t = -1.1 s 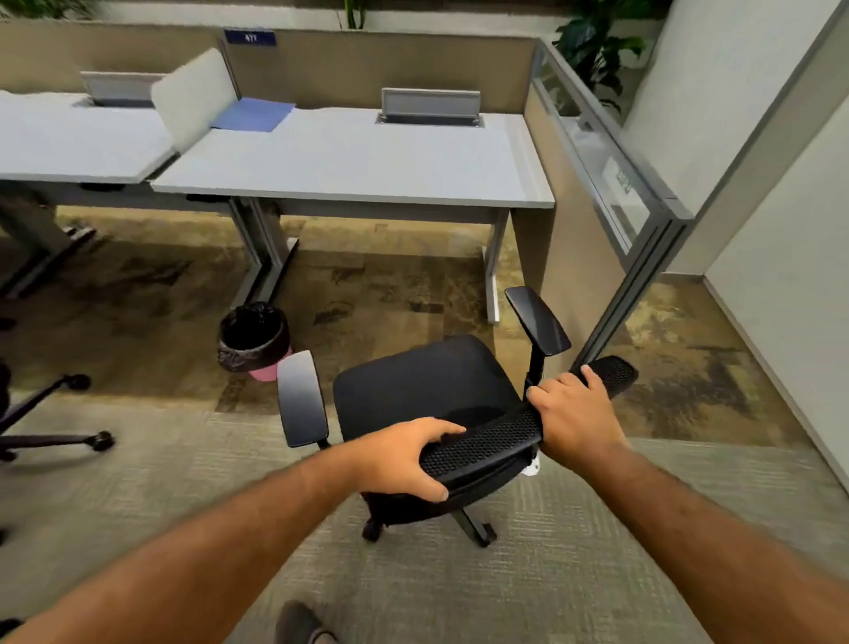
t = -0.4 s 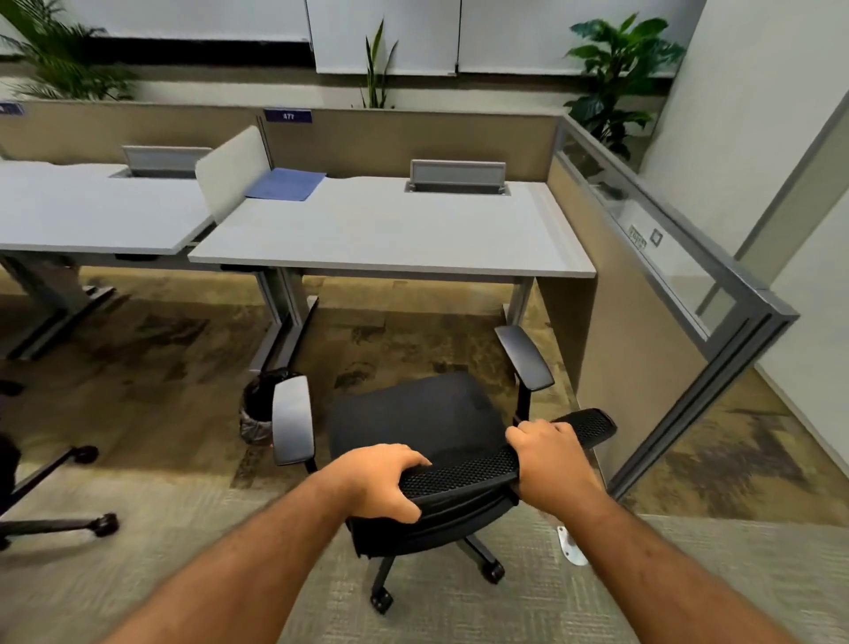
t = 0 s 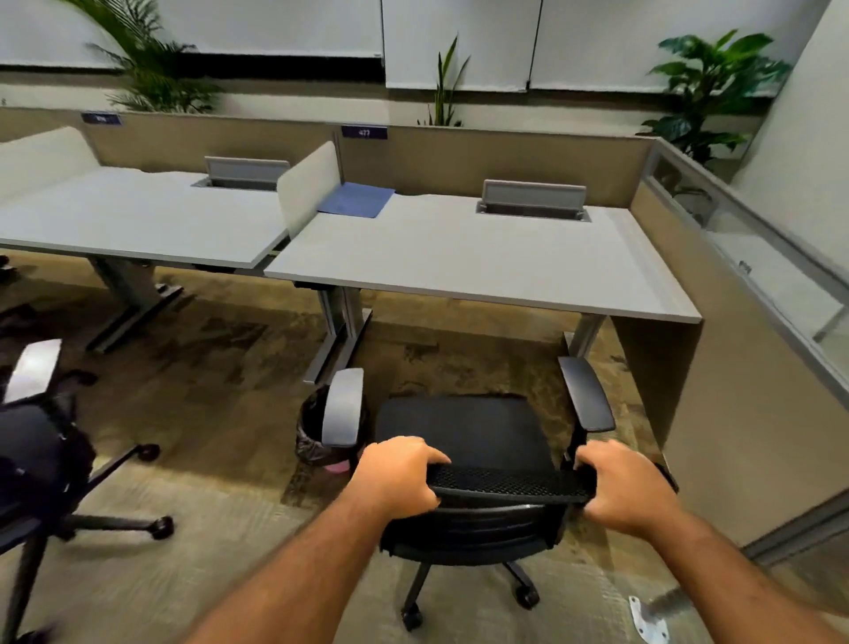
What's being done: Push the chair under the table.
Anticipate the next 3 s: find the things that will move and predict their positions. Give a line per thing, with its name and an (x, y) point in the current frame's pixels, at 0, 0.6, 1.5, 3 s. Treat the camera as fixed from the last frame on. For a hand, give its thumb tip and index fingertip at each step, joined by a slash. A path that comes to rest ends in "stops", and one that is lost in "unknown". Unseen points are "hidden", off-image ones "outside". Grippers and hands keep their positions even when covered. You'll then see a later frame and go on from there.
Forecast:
black mesh-back office chair: (471, 478) (461, 371) (477, 312) (485, 295)
left hand: (437, 495)/(451, 455) (391, 374)/(412, 360) (432, 293)/(442, 290) (444, 282)/(446, 247)
right hand: (583, 502)/(586, 483) (522, 392)/(522, 377) (536, 306)/(528, 296) (512, 286)/(529, 265)

